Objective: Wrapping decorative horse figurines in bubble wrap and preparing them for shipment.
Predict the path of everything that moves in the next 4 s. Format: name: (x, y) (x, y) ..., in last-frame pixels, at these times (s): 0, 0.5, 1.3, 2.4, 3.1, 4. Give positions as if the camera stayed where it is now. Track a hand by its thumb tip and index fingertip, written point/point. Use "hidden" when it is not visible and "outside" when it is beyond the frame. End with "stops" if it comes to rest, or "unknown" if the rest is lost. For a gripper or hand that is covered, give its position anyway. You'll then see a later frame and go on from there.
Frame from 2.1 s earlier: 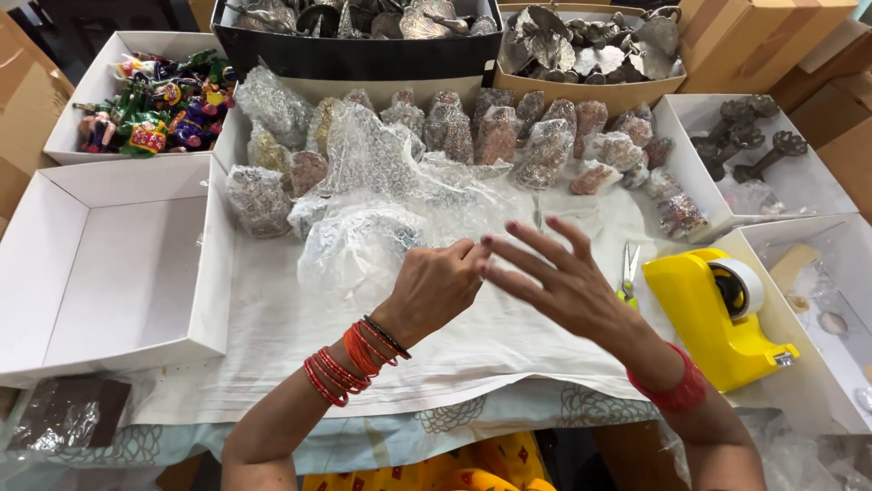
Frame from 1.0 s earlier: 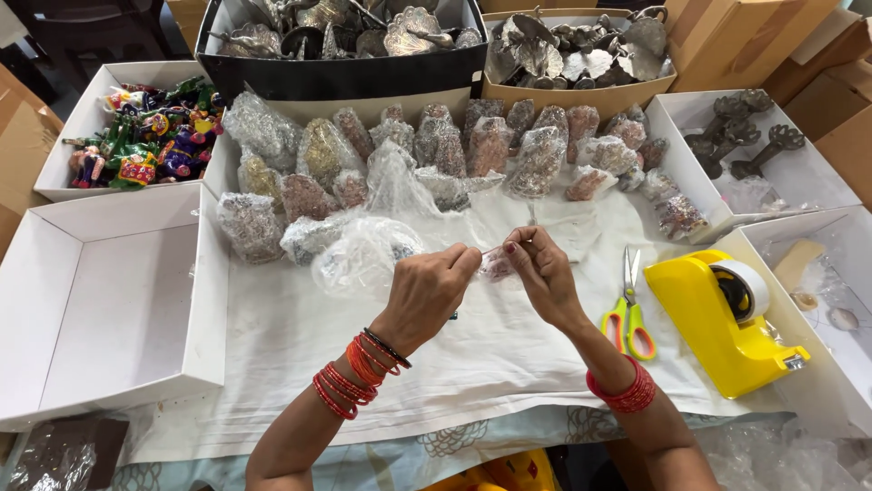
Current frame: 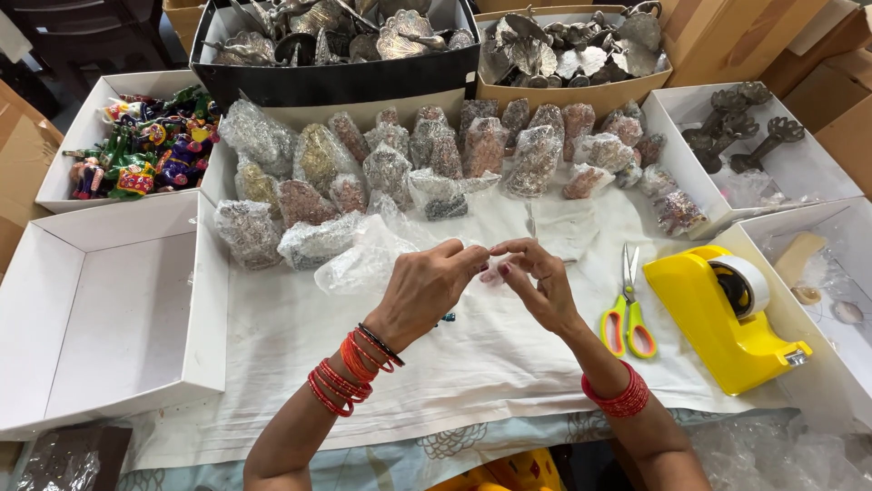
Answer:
left hand: (479, 268)/(482, 252) (475, 271)/(489, 267) (476, 287)/(485, 282) (477, 298)/(480, 295) (478, 311)/(471, 305) (443, 277)/(444, 269)
right hand: (506, 267)/(498, 251) (504, 268)/(500, 261) (500, 262)/(498, 264) (489, 289)/(479, 275) (488, 289)/(481, 281) (536, 219)/(524, 211)

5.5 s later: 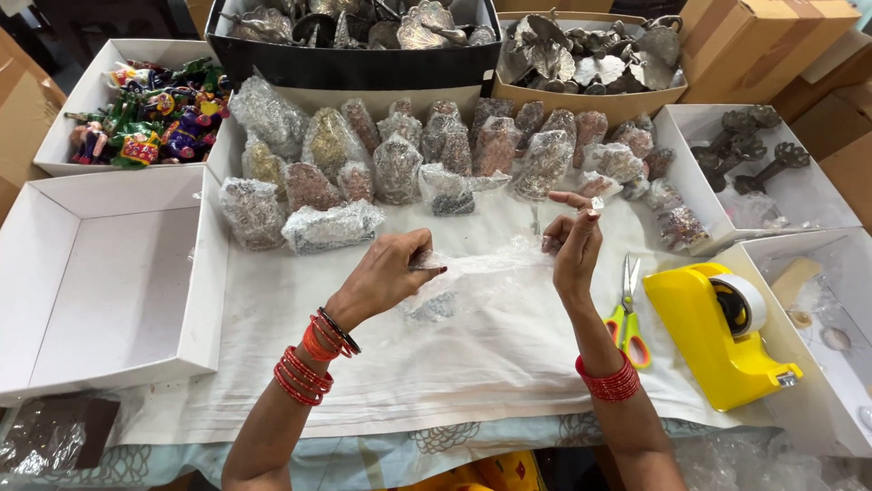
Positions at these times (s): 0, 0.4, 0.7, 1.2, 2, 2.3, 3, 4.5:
clear bubble wrap sheet: (470, 277) (469, 289) (471, 281) (478, 269) (494, 271) (497, 267) (501, 260) (501, 274)
left hand: (443, 272)/(414, 265) (466, 299)/(446, 264) (506, 247)/(502, 212) (508, 240)/(520, 227) (511, 245)/(509, 239) (507, 256)/(509, 253) (483, 232)/(481, 239) (544, 228)/(542, 215)
right hand: (594, 215)/(556, 199) (562, 219)/(521, 215) (557, 224)/(518, 220) (563, 224)/(534, 229) (566, 220)/(540, 230) (564, 214)/(544, 229) (580, 212)/(561, 223) (541, 229)/(538, 221)

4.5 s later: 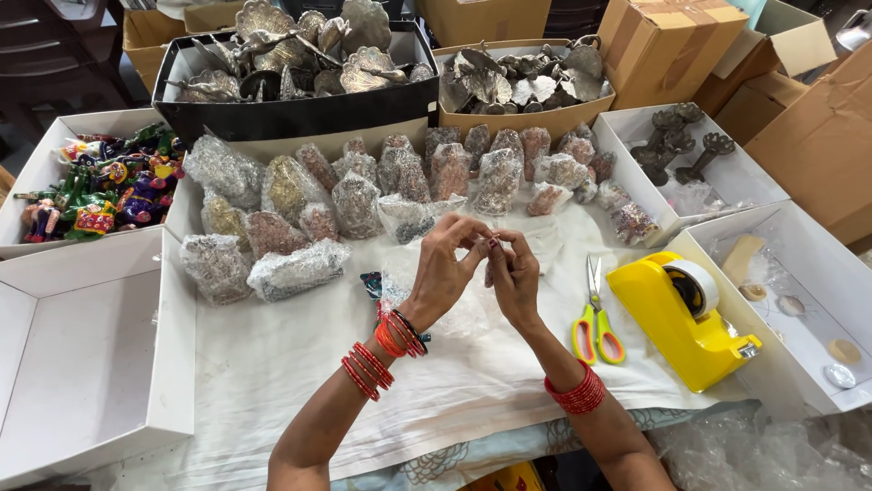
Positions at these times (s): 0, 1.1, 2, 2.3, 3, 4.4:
clear bubble wrap sheet: (461, 293) (466, 297) (471, 299) (467, 297) (457, 287) (450, 262)
left hand: (491, 243)/(488, 231) (485, 242)/(474, 217) (470, 253)/(483, 228) (464, 247)/(468, 229) (433, 256)/(426, 244) (473, 292)/(477, 272)
right hand: (492, 244)/(488, 237) (493, 241)/(488, 239) (491, 243)/(484, 243) (501, 237)/(495, 236) (525, 232)/(505, 236) (475, 310)/(477, 257)

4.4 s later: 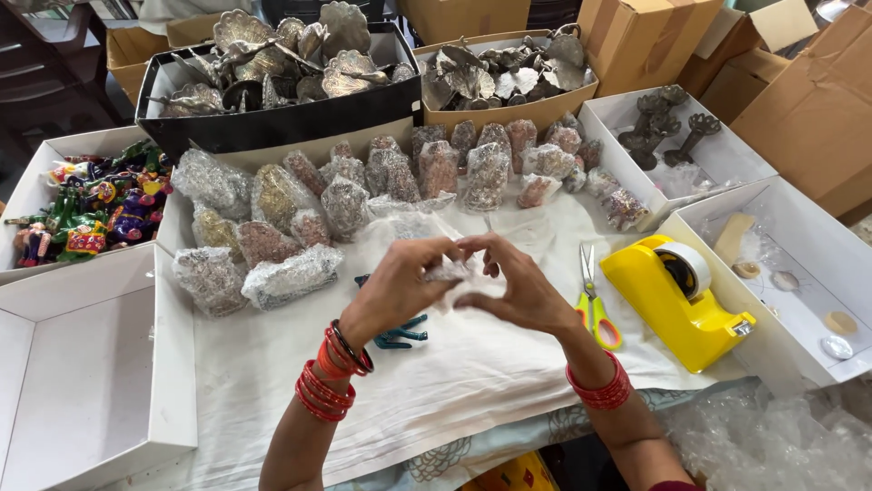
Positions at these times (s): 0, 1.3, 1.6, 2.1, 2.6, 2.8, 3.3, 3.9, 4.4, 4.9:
clear bubble wrap sheet: (436, 256) (448, 248) (366, 212) (377, 197) (374, 188) (370, 186) (374, 189) (383, 184) (365, 213) (356, 208)
left hand: (460, 284)/(463, 264) (429, 231)/(432, 227) (464, 254)/(463, 243) (440, 275)/(426, 243) (410, 316)/(411, 251) (419, 293)/(418, 250) (428, 271)/(418, 273) (452, 253)/(439, 255) (474, 278)/(439, 239) (466, 272)/(467, 252)
right hand: (463, 302)/(462, 249) (497, 236)/(488, 224) (458, 266)/(472, 227) (487, 242)/(486, 222) (503, 233)/(504, 221) (501, 237)/(500, 225) (496, 241)/(497, 226) (497, 240)/(501, 222) (490, 247)/(490, 232) (479, 256)/(481, 243)

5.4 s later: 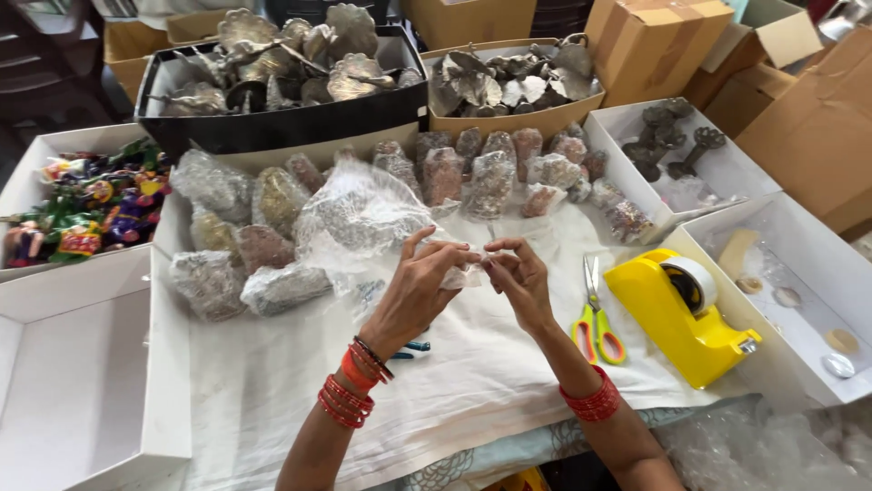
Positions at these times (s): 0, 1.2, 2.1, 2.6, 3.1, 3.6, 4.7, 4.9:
clear bubble wrap sheet: (365, 222) (375, 219) (369, 234) (372, 235) (370, 228) (363, 244) (363, 243) (361, 236)
left hand: (469, 283)/(478, 258) (444, 284)/(481, 270) (465, 256)/(446, 235) (449, 247)/(443, 235) (419, 245)/(415, 238) (445, 243)/(420, 204) (448, 256)/(428, 222) (452, 256)/(430, 242)
right hand: (492, 263)/(494, 247) (513, 242)/(513, 239) (517, 241)/(516, 238) (512, 244)/(510, 240) (523, 230)/(522, 232) (529, 236)/(530, 232) (485, 250)/(484, 244) (487, 245)/(488, 240)

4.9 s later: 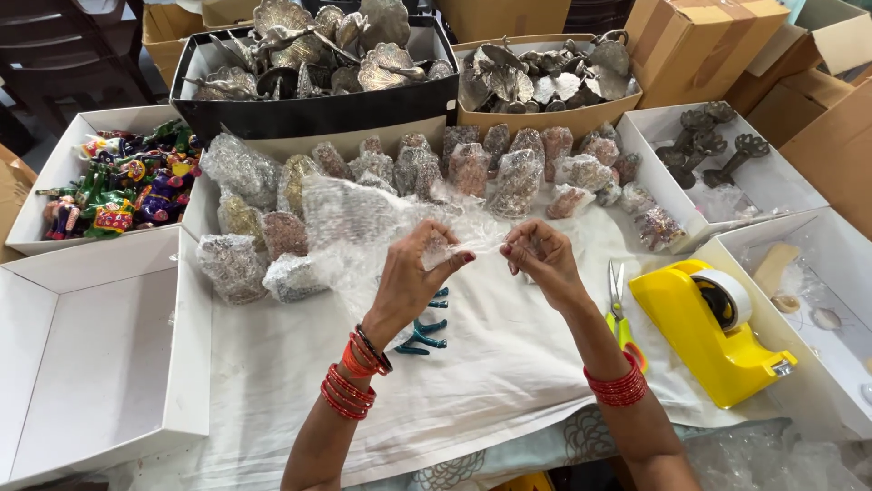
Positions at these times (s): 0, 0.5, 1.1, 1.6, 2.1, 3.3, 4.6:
clear bubble wrap sheet: (381, 235) (375, 232) (386, 240) (379, 247) (384, 247) (374, 247) (396, 213)
left hand: (473, 260)/(451, 244) (447, 245)/(448, 238) (474, 270)/(475, 262) (471, 263)/(477, 271) (451, 252)/(445, 269) (439, 237)/(445, 244) (376, 213)/(374, 204)
right hand: (509, 249)/(509, 244) (513, 246)/(506, 235) (490, 263)/(486, 252) (489, 267)/(488, 260) (501, 267)/(502, 266) (461, 252)/(469, 237) (501, 224)/(495, 231)

